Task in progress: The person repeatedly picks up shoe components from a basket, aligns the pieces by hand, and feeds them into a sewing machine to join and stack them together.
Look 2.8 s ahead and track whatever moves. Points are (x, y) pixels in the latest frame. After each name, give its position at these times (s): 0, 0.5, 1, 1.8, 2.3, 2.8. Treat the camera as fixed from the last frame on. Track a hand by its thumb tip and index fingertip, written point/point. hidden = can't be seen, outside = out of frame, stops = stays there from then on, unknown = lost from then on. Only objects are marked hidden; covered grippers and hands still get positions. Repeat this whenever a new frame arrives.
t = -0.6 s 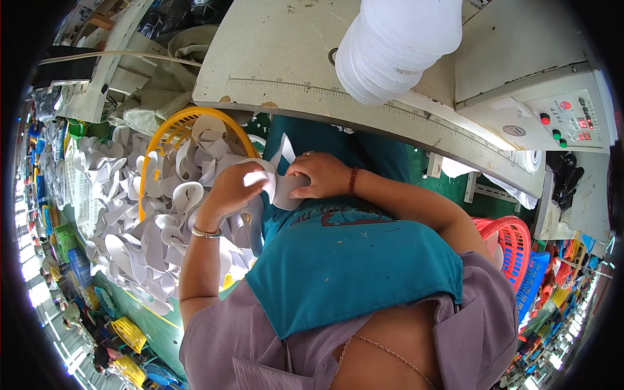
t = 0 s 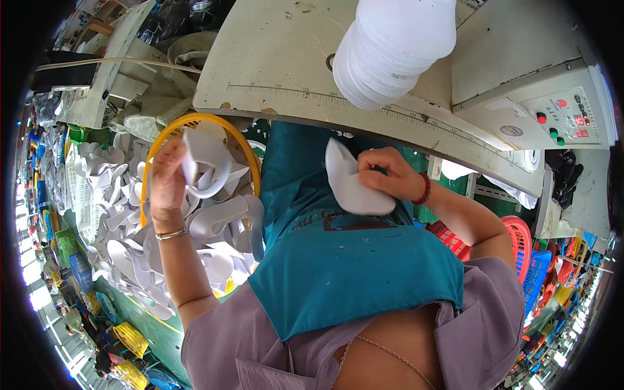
white stitched shoe piece: (207, 163) (318, 87) outside outside outside outside
white curved shoe piece: (353, 185) (457, 238) (527, 119) (504, 21) (493, 14) (495, 11)
left hand: (180, 149)/(189, 145) (284, 46)/(296, 43) unknown
right hand: (359, 178)/(372, 181) (466, 226)/(493, 181) (543, 32)/outside outside unknown

